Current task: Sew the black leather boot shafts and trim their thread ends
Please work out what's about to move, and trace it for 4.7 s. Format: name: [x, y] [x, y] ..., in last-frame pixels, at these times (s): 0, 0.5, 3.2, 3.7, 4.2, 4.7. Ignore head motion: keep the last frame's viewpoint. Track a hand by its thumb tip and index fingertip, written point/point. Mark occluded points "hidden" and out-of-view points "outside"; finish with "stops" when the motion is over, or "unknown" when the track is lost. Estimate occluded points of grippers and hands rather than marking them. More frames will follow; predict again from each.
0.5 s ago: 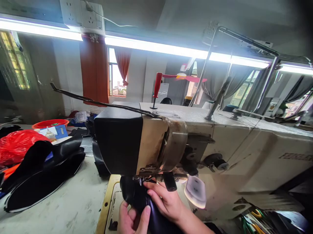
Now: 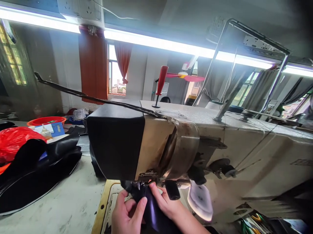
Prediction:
black leather boot shaft: [149, 209] [146, 212] outside stops
black leather boot shaft: [97, 166] [97, 166] [97, 166] [77, 178] outside outside
left hand: [145, 194]/[134, 193] [143, 193]/[138, 191] outside [60, 173]/[69, 171] [61, 228]/[62, 219] [128, 206]/[126, 212]

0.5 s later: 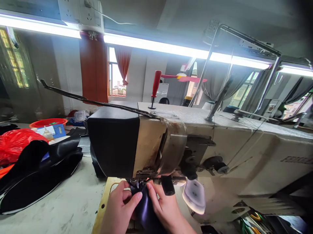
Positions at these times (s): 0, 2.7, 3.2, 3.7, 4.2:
black leather boot shaft: [144, 209] outside stops
black leather boot shaft: [98, 166] [98, 166] [78, 177] outside outside
left hand: [142, 191]/[137, 189] outside [61, 173]/[70, 171] [63, 225]/[63, 218] [127, 204]/[125, 210]

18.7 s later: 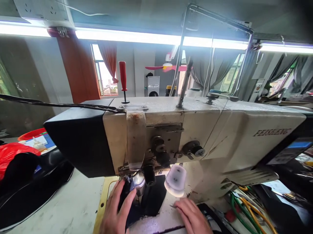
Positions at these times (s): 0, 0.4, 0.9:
left hand: [115, 216]/[135, 188] [117, 206]/[134, 186] [118, 203]/[132, 189]

